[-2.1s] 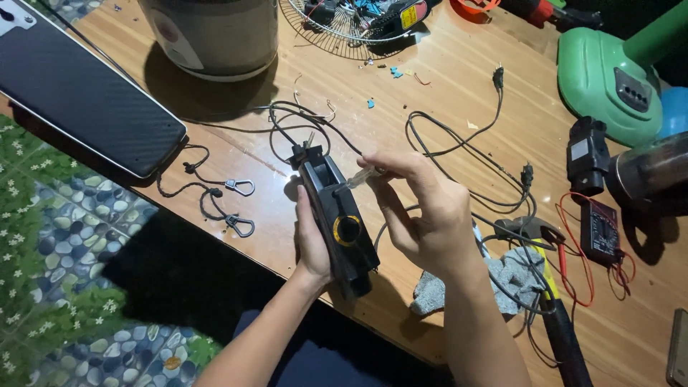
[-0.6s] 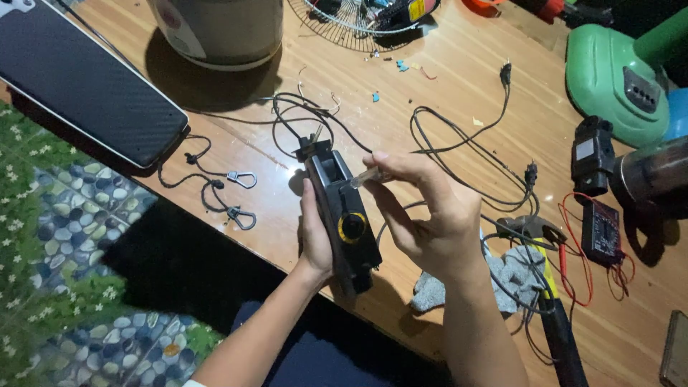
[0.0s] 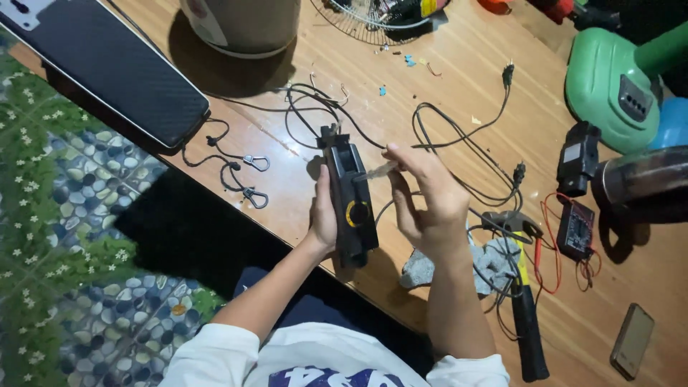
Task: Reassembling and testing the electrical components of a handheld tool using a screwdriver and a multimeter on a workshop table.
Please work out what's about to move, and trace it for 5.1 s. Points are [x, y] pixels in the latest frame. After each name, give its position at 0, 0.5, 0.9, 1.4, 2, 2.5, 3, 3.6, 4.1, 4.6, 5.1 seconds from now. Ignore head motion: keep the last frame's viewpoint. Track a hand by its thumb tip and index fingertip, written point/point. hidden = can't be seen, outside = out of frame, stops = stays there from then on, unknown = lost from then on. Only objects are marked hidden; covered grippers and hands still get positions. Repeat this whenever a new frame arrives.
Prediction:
black tool handle body: [346, 200] [345, 201] [352, 200] [348, 194] [354, 211] [323, 206] [363, 215] [396, 232] [417, 232] [414, 234] [411, 237]
black cover with yellow ring: [356, 210] [354, 210] [360, 207] [360, 196] [363, 212] [336, 206] [371, 220] [408, 234] [437, 225] [431, 230] [425, 232]
clear-handled screwdriver: [378, 172] [375, 172] [385, 164] [392, 144] [388, 150] [353, 166] [383, 172] [451, 193] [480, 200] [475, 200] [470, 200]
left hand: [317, 159]/[354, 180] [314, 169]/[350, 183] [321, 163]/[357, 174] [324, 156]/[365, 166] [335, 172]/[366, 190] [334, 214]/[309, 191] [376, 238]/[350, 184] [415, 223]/[406, 221] [451, 253]/[433, 228] [446, 250]/[425, 227] [441, 249]/[418, 229]
right hand: [392, 165]/[386, 142] [374, 175]/[380, 142] [380, 164]/[392, 133] [385, 149]/[401, 122] [392, 147]/[387, 123] [359, 164]/[355, 143] [386, 173]/[376, 154] [454, 196]/[447, 178] [468, 198]/[473, 182] [466, 193]/[465, 176] [471, 199]/[471, 189]

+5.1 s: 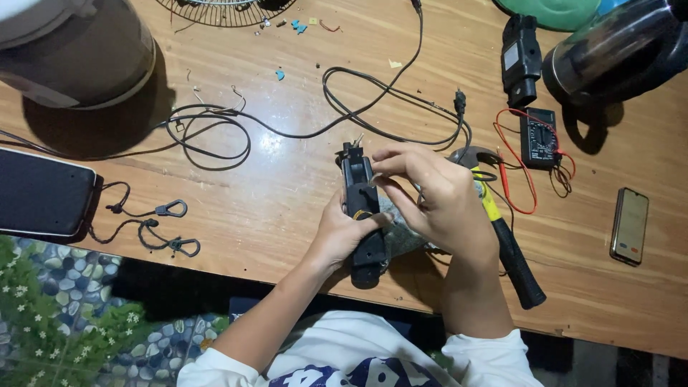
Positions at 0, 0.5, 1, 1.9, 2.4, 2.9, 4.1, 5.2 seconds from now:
black tool handle body: [361, 215] [359, 214] [363, 217] [362, 216] [354, 218] [350, 217] [288, 186] [268, 171]
black cover with yellow ring: [364, 213] [362, 212] [370, 217] [472, 108] [460, 104] [451, 119] stops
clear-handled screwdriver: [377, 177] hidden hidden hidden hidden hidden [391, 197] [361, 194]
black digital multimeter: [540, 138] [540, 138] [540, 138] [540, 138] [540, 138] [540, 138] [540, 138] [575, 124]
left hand: [394, 218]/[369, 201] [389, 207]/[367, 196] [330, 180]/[370, 184] [340, 182]/[361, 193] [336, 181]/[359, 188] [326, 182]/[352, 188] [260, 152]/[285, 158] [251, 134]/[258, 154]
right hand: [380, 175]/[373, 166] [377, 177]/[365, 150] [351, 223]/[385, 184] [459, 120]/[474, 114] [453, 107]/[474, 107] [360, 242]/[347, 216] [389, 200]/[387, 174] [561, 153]/[602, 138]

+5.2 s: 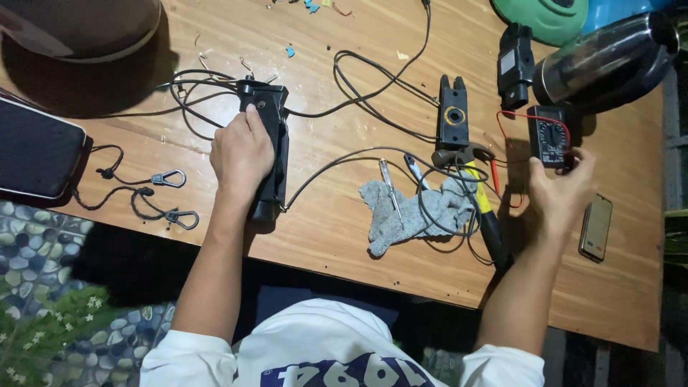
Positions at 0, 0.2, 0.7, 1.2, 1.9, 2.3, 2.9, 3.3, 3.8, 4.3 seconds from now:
black tool handle body: [269, 148] [263, 148] [247, 137] [253, 151] stops
black digital multimeter: [549, 137] [539, 142] [417, 192] [359, 203] [356, 200] [351, 200] [378, 214] [374, 218] [354, 206] [355, 205]
red test probe: [495, 174] [495, 174] [495, 174] [495, 174] [495, 174] [495, 174] [495, 174] [495, 174] [495, 174] [467, 180]
left hand: [251, 108]/[254, 132] [246, 106]/[248, 133] [248, 112]/[224, 118] [319, 141]/[302, 130] [366, 215]/[348, 223] [348, 221]/[335, 241] [336, 193]/[333, 194] [365, 182]/[365, 142] [393, 252]/[406, 247] [390, 241]/[395, 240]
right hand: [536, 162]/[571, 151] [526, 175]/[563, 156] [415, 233]/[447, 204] [364, 241]/[390, 207] [368, 237]/[393, 195] [352, 237]/[374, 180] [378, 247]/[400, 181] [360, 249]/[381, 182] [468, 192]/[478, 178] [474, 176]/[481, 165]

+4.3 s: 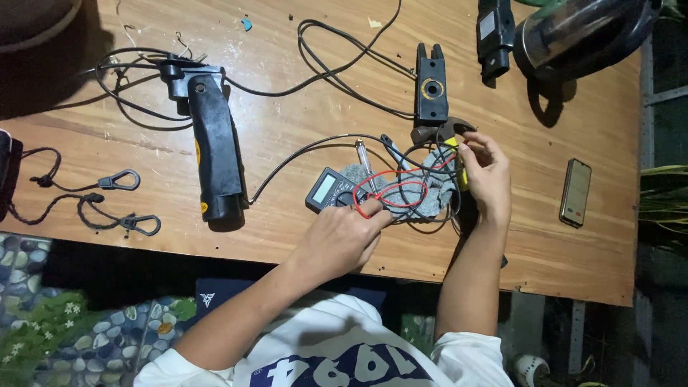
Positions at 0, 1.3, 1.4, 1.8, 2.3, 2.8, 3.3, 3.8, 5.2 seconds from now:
black digital multimeter: [334, 192] [337, 195] [336, 196] [347, 200] [360, 198] [365, 198] [362, 198] [361, 198] [367, 204]
red test probe: [454, 154] [451, 171] [450, 172] [476, 176] [479, 180] [481, 158] [577, 127] [660, 125] [570, 156]
left hand: [376, 226]/[381, 224] [368, 210]/[376, 189] [364, 209]/[367, 188] [357, 201]/[346, 188] [390, 206]/[375, 178] [392, 221]/[375, 169] [394, 218]/[365, 165] [385, 225]/[357, 165] [383, 230]/[355, 161]
right hand: [461, 146]/[468, 134] [422, 178]/[432, 175] [419, 176]/[431, 173] [456, 178]/[461, 176] [485, 168]/[481, 175] [491, 136]/[492, 144] [572, 134]/[571, 133] [657, 152]/[625, 144] [514, 195]/[512, 198]

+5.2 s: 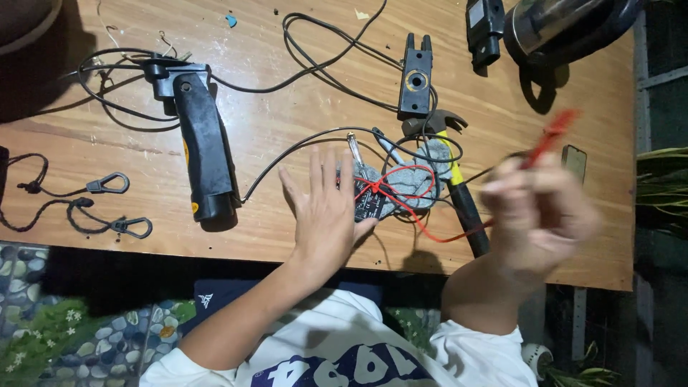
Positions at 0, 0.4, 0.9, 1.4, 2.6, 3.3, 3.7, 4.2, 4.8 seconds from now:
black tool handle body: [203, 144] [203, 144] [203, 144] [203, 144] [203, 144] [203, 144] [203, 144] [211, 145] [220, 145]
black digital multimeter: [361, 198] [338, 195] stops
red test probe: [550, 138] [405, 145] [378, 176] [347, 173] [349, 180] [313, 222] [303, 231] [285, 231] [270, 219]
black test probe: hidden hidden hidden hidden [534, 186] [262, 150] [228, 148] [252, 164] [269, 172]
yellow and black claw hammer: [457, 183] [457, 183] [457, 183] [460, 181] [466, 160] stops
left hand: [377, 224]/[347, 154] [400, 244]/[376, 160] [377, 207]/[372, 178] [346, 186]/[356, 209] [349, 204]/[356, 219] [310, 241]/[314, 265] [300, 250]/[302, 278] [283, 250]/[285, 278] [266, 239]/[274, 269]
right hand: [504, 183]/[503, 187] [407, 194]/[386, 165] [382, 216]/[394, 165] [457, 190]/[477, 170] [518, 178]/[520, 175] [278, 161]/[255, 146] [223, 163]/[202, 118] [237, 176]/[253, 154] [266, 182]/[268, 163]

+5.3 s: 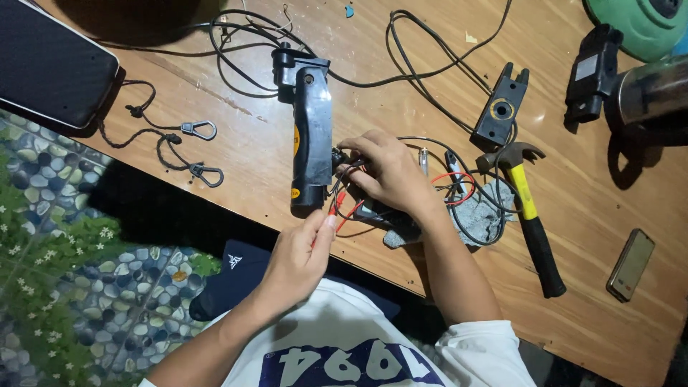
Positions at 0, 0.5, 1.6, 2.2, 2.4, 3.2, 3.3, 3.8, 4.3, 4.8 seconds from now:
black tool handle body: [311, 129] [309, 130] [276, 118] [276, 120] [277, 127] [290, 114] [290, 114] [290, 111] [285, 113] [292, 113]
red test probe: [337, 203] [329, 193] [270, 178] [254, 175] [268, 177] [277, 181] [289, 185] [302, 193] [285, 180] [268, 168]
black test probe: [349, 164] [406, 144] [306, 184] [302, 175] [311, 186] [337, 177] [338, 173] [340, 158] [343, 176] [370, 131]
left hand: [331, 220]/[332, 244] [327, 209]/[324, 220] [273, 197]/[267, 211] [256, 193]/[251, 205] [267, 195]/[262, 209] [278, 201]/[275, 204] [286, 205]/[287, 205] [299, 208]/[298, 219] [289, 192]/[289, 195] [273, 194]/[263, 152]
right hand: [347, 170]/[341, 148] [381, 143]/[375, 138] [291, 179]/[287, 137] [294, 164]/[300, 123] [311, 164]/[304, 124] [336, 147]/[325, 134] [335, 151]/[320, 139] [342, 156]/[331, 131] [343, 165]/[322, 152] [375, 165]/[360, 150]

